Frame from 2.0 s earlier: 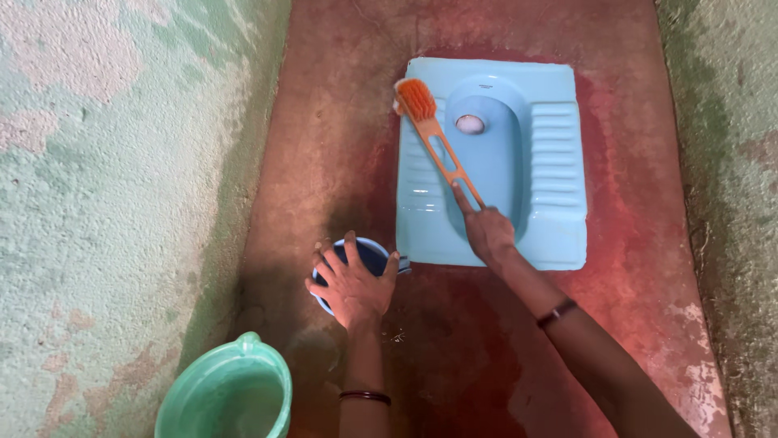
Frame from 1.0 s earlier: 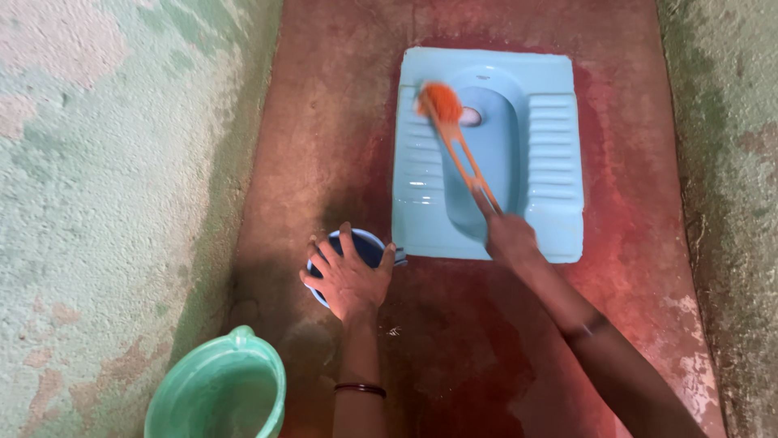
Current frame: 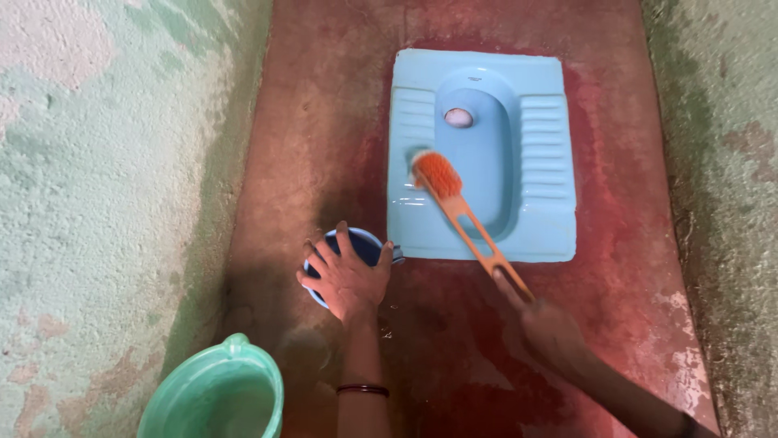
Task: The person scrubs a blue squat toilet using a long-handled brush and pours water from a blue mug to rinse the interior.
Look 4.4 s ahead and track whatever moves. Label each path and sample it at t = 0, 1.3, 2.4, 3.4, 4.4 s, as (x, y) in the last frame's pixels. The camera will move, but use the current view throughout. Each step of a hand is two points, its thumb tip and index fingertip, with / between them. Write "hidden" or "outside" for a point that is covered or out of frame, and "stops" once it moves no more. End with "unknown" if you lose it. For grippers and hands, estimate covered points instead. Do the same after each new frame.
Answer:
orange long-handled toilet brush: (468, 225) (514, 121) (532, 135) (470, 184) (484, 229)
right hand: (529, 308)/(502, 265) (505, 195)/(511, 150) (522, 212)/(529, 166) (479, 249)/(484, 209) (511, 305)/(504, 261)

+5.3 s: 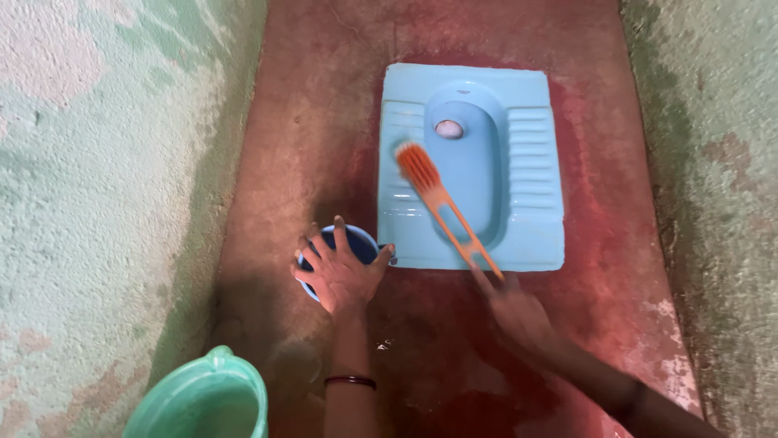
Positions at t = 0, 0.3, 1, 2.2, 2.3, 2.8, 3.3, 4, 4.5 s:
orange long-handled toilet brush: (451, 219) (434, 179) (441, 233) (448, 282) (469, 307) (429, 249) (440, 277) (515, 303) (539, 282)
blue plastic mug: (339, 262) (342, 266) (361, 332) (355, 335) (358, 334) (353, 334) (354, 333) (355, 330) (359, 335)
left hand: (392, 252)/(337, 219) (394, 276)/(340, 216) (414, 343)/(357, 280) (409, 344)/(354, 279) (410, 342)/(354, 277) (407, 343)/(352, 278) (409, 343)/(354, 279) (406, 338)/(352, 274) (411, 341)/(357, 279)
right hand: (502, 298)/(478, 260) (472, 261)/(451, 215) (493, 327)/(466, 275) (530, 369)/(487, 324) (549, 386)/(497, 354) (449, 316)/(456, 271) (490, 348)/(484, 306) (570, 369)/(565, 365) (582, 366)/(580, 328)

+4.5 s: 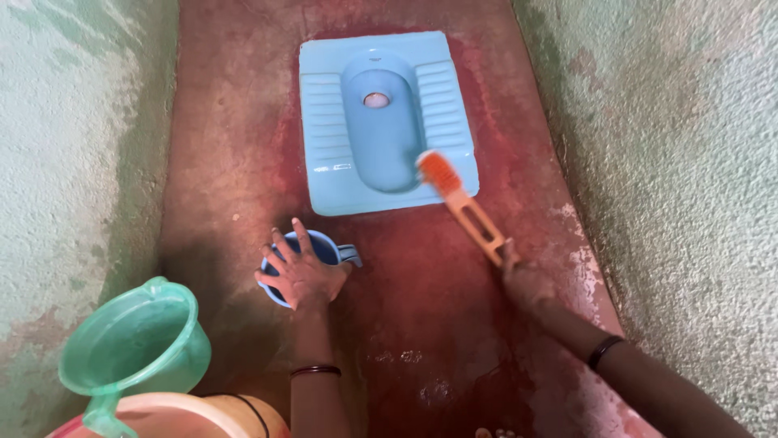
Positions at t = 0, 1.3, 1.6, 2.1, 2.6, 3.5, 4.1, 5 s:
orange long-handled toilet brush: (470, 215) (495, 224) (490, 226) (496, 183) (482, 133) (482, 188) (470, 169) (414, 93)
blue plastic mug: (303, 266) (351, 257) (351, 257) (366, 256) (382, 250) (379, 245) (359, 230) (361, 223)
left hand: (351, 267)/(295, 218) (399, 261)/(345, 211) (399, 259)/(347, 212) (415, 261)/(362, 212) (428, 258)/(379, 207) (423, 249)/(374, 198) (403, 231)/(352, 184) (400, 231)/(355, 180)
right hand: (516, 279)/(510, 248) (550, 278)/(537, 250) (543, 279)/(534, 245) (531, 246)/(530, 214) (503, 192)/(511, 162) (511, 233)/(513, 209) (505, 217)/(505, 189) (440, 147)/(446, 115)

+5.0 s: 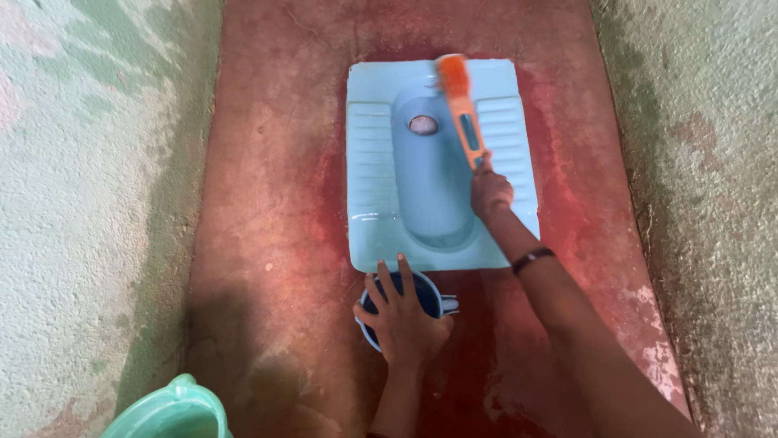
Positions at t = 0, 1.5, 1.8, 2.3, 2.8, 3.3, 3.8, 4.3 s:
orange long-handled toilet brush: (466, 127) (457, 149) (428, 192) (437, 216) (428, 193) (438, 195) (447, 219) (433, 186)
right hand: (489, 191)/(499, 156) (460, 192)/(468, 166) (445, 246)/(447, 209) (458, 270)/(455, 231) (450, 252)/(447, 224) (464, 258)/(454, 227) (477, 280)/(463, 237) (443, 244)/(451, 226)

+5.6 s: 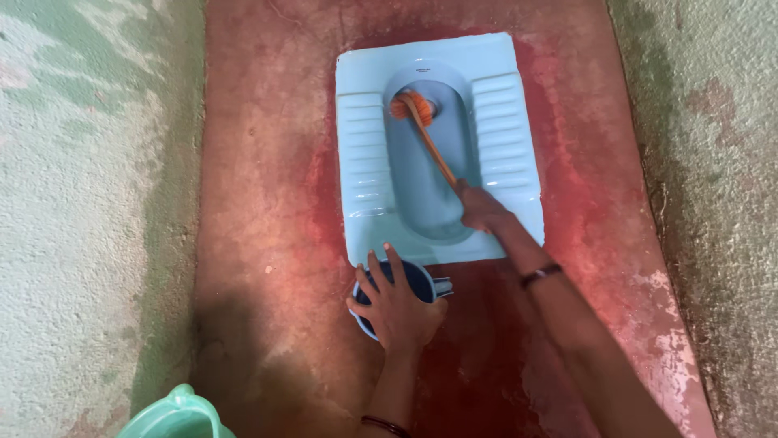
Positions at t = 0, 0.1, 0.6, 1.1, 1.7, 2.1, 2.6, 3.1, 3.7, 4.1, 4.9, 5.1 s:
orange long-handled toilet brush: (436, 156) (438, 167) (436, 178) (457, 242) (469, 267) (429, 203) (476, 227) (484, 255) (483, 209) (438, 140) (443, 145) (446, 131)
right hand: (476, 221)/(463, 193) (465, 228)/(456, 196) (469, 252)/(458, 215) (524, 322)/(492, 273) (553, 347)/(516, 296) (469, 283)/(452, 232) (529, 284)/(532, 246) (506, 297)/(505, 292) (494, 258)/(497, 258) (454, 185)/(454, 171) (465, 196)/(467, 181) (458, 175)/(464, 161)

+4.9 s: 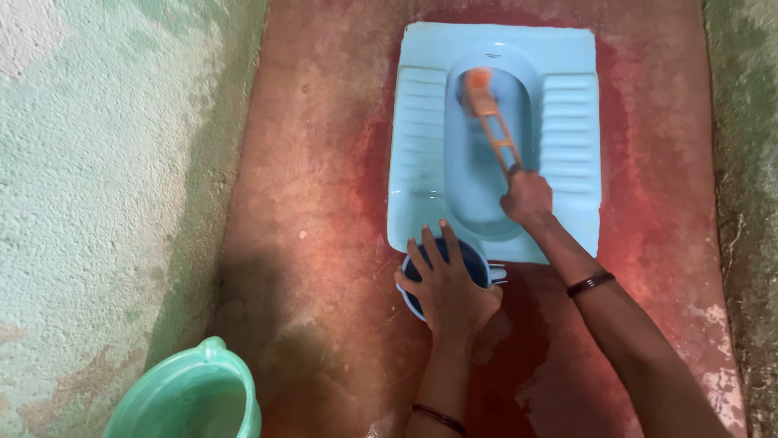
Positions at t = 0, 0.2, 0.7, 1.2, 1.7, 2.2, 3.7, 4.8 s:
orange long-handled toilet brush: (497, 134) (504, 119) (475, 139) (486, 119) (523, 146) (523, 118) (474, 179) (471, 236)
blue plastic mug: (445, 277) (442, 277) (445, 273) (444, 273) (440, 270) (429, 274) outside outside
left hand: (494, 287)/(442, 220) (489, 288)/(438, 220) (490, 287)/(441, 218) (490, 283)/(440, 217) (487, 282)/(436, 216) (483, 278)/(422, 216) outside outside
right hand: (509, 191)/(514, 176) (507, 168)/(515, 154) (489, 196)/(491, 177) (482, 147)/(487, 133) (541, 207)/(539, 170) (527, 182)/(531, 144) (477, 249)/(479, 206) (487, 319)/(490, 269)

